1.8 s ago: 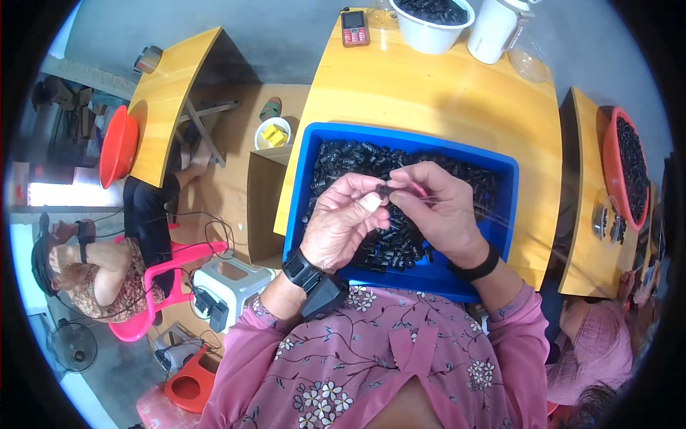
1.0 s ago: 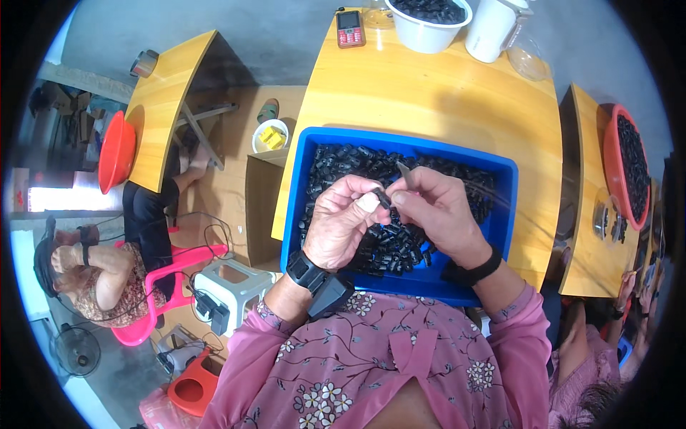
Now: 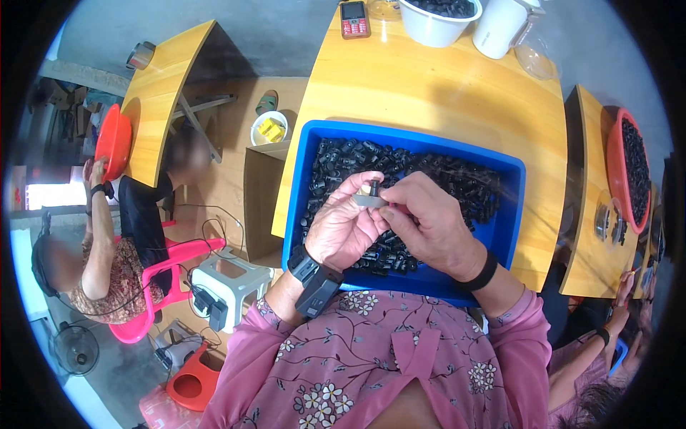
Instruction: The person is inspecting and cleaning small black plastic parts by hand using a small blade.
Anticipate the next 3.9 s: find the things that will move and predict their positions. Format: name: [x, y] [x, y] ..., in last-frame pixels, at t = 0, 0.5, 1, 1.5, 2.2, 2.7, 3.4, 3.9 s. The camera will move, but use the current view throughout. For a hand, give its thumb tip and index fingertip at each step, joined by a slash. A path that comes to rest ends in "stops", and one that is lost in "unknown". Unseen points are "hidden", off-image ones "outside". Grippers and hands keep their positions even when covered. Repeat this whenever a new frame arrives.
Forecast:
small black plastic part: [374, 190] [375, 189] [371, 196] [372, 187] [372, 186] [374, 195] [384, 201] [381, 193]
small knife with pink handle: [382, 203] [379, 201] [382, 193] [373, 197] [374, 196] [405, 181] [402, 193] [404, 174]
left hand: [362, 194]/[373, 178] [362, 194]/[367, 183] [356, 193]/[366, 180] [356, 191]/[365, 179] [358, 191]/[365, 180] [364, 190]/[374, 184] [372, 192]/[379, 192] [370, 195]/[379, 184]
right hand: [388, 214]/[391, 198] [391, 208]/[388, 196] [395, 202]/[392, 188] [390, 206]/[384, 191] [393, 203]/[384, 191] [395, 193]/[395, 177] [390, 202]/[392, 191] [405, 188]/[401, 178]

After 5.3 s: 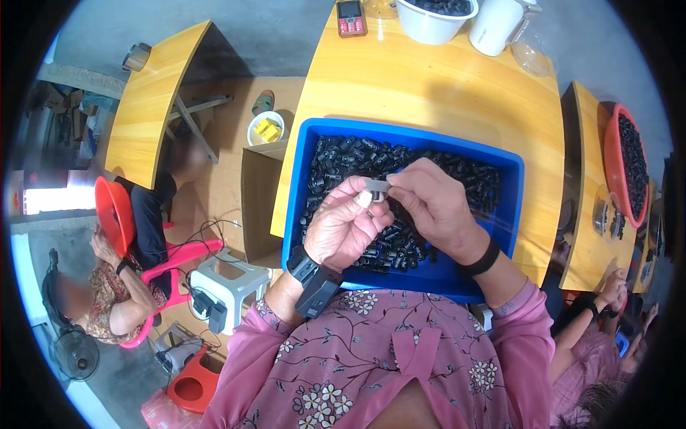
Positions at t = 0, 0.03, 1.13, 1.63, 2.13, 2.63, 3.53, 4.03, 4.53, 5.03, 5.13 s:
small knife with pink handle: [385, 187] [385, 186] [402, 174] [409, 191] [405, 194] [399, 170] [380, 196] [379, 197] [377, 197] [388, 180] [383, 187]

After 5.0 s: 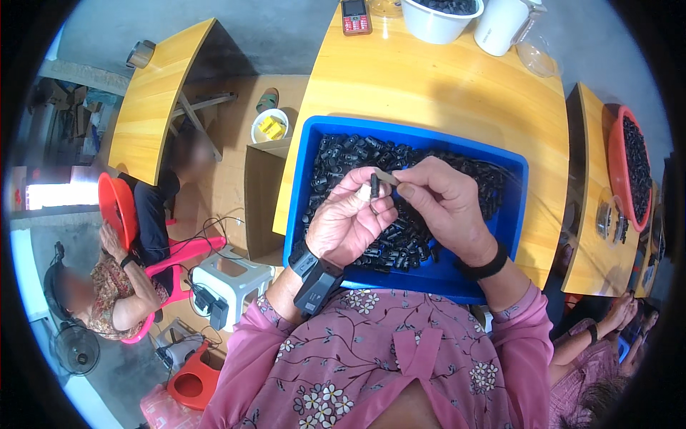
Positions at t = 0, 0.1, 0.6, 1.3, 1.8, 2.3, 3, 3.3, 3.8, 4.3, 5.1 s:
small black plastic part: [374, 186] [376, 186] [377, 184] [376, 189] [375, 185] [376, 192] [387, 200] [390, 200] [379, 186] [378, 187] [378, 194]
small knife with pink handle: [391, 179] [386, 186] [381, 194] [387, 182] [378, 196] [387, 179] [400, 189] [399, 179] [384, 196] [382, 198] [390, 179]
left hand: [364, 189]/[373, 171] [364, 189]/[373, 170] [364, 192]/[375, 172] [365, 186]/[376, 171] [360, 192]/[371, 176] [362, 192]/[370, 177] [374, 194]/[379, 192] [376, 195]/[381, 192] [365, 194]/[373, 175] stops
right hand: [404, 191]/[400, 179] [401, 195]/[396, 183] [399, 201]/[393, 186] [404, 190]/[401, 177] [396, 204]/[388, 189] [402, 190]/[400, 175] [395, 200]/[397, 191] [396, 194]/[397, 191] [400, 204]/[395, 188] [398, 206]/[392, 187] [403, 188]/[401, 177]

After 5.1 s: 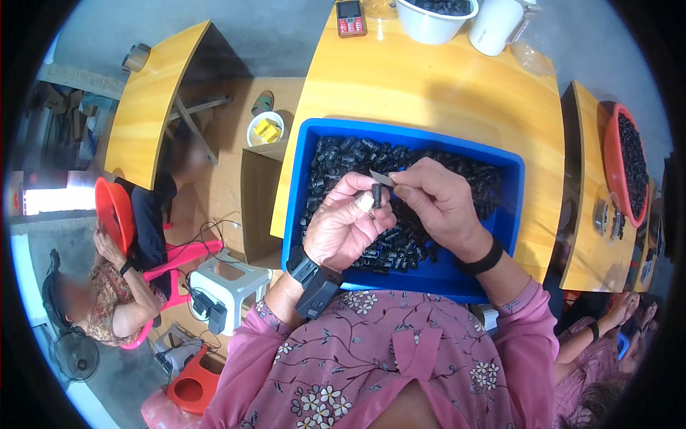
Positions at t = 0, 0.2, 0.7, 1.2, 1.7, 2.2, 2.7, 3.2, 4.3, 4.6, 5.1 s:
small black plastic part: [376, 195] [375, 192] [387, 202] [378, 194] [376, 190] [376, 193] [375, 188] [375, 188] [386, 199] stops
small knife with pink handle: [388, 180] [398, 162] [399, 191] [388, 191] [380, 200] [397, 170] [379, 198] [379, 200] [395, 183] [401, 167] [406, 174]
left hand: [365, 196]/[370, 181] [365, 193]/[372, 181] [376, 199]/[376, 197] [366, 193]/[374, 176] [364, 196]/[369, 177] [364, 196]/[372, 178] [361, 195]/[369, 178] [362, 195]/[369, 177] [373, 194]/[380, 190] [373, 192]/[384, 188] [377, 194]/[386, 190]
right hand: [401, 189]/[399, 179] [404, 182]/[404, 167] [395, 202]/[392, 195] [402, 196]/[398, 186] [395, 206]/[392, 194] [409, 182]/[405, 173] [395, 206]/[389, 192] [396, 207]/[389, 190] [395, 197]/[397, 197] [399, 185]/[396, 181] [399, 188]/[399, 189]

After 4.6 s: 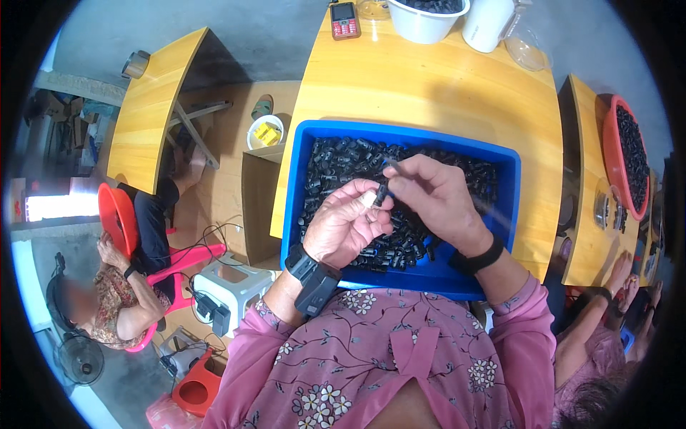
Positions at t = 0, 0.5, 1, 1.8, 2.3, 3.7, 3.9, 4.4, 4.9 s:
small black plastic part: [382, 194] [385, 198] [375, 192] [239, 204] hidden hidden hidden hidden hidden
small knife with pink handle: [396, 166] [400, 174] [399, 169] [386, 191] [393, 200] [397, 207] stops
open cardboard box: [258, 207] [258, 207] [258, 207] [258, 207] [276, 199] [265, 199] [254, 199] [235, 184] [234, 182]
left hand: [368, 192]/[378, 187] [372, 193]/[381, 189] [361, 190]/[363, 187] [235, 209]/[234, 201] [265, 218]/[266, 213] [285, 253]/[298, 249] [269, 250]/[275, 246] [234, 228]/[244, 224] [228, 191]/[235, 190]
right hand: [393, 183]/[390, 179] [393, 186]/[393, 188] [405, 183]/[400, 173] [399, 197]/[395, 181] [403, 207]/[395, 189] [527, 162]/[528, 149] [524, 161]/[524, 151] [529, 167]/[530, 158] [574, 184]/[571, 181]

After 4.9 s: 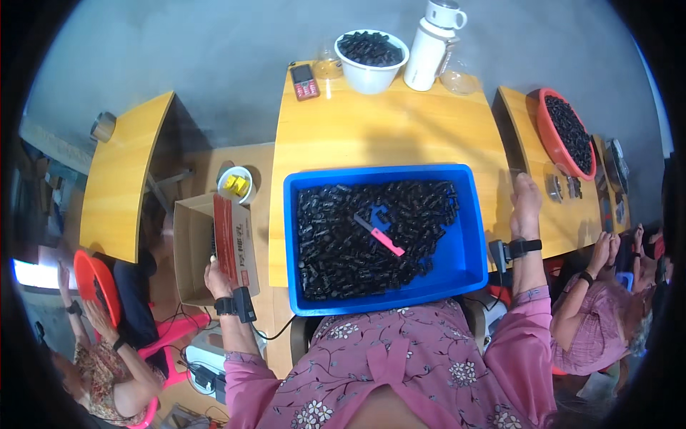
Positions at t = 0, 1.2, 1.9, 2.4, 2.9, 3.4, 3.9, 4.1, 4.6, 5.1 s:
open cardboard box: [214, 247] [229, 223] stops
chair with beige armrests: [300, 338] [300, 338] [300, 338] [300, 338] [300, 338] [482, 318] [494, 312] [486, 316] [473, 318] [447, 339]
left hand: [208, 257]/[215, 256] [265, 171]/[265, 181] [250, 179]/[252, 190] [240, 179]/[248, 184] [199, 229]/[211, 235] [294, 319]/[303, 327] [328, 350]/[336, 361] [318, 361]/[325, 372] [309, 347]/[308, 361] [271, 341]/[279, 346]
right hand: [520, 176]/[518, 175] [499, 161]/[493, 171] [490, 161]/[484, 171] [490, 161]/[482, 170] [526, 216]/[521, 220] [488, 290]/[481, 285] [489, 300]/[483, 291] [480, 303]/[473, 291] [473, 309]/[466, 306] [444, 323]/[441, 317]

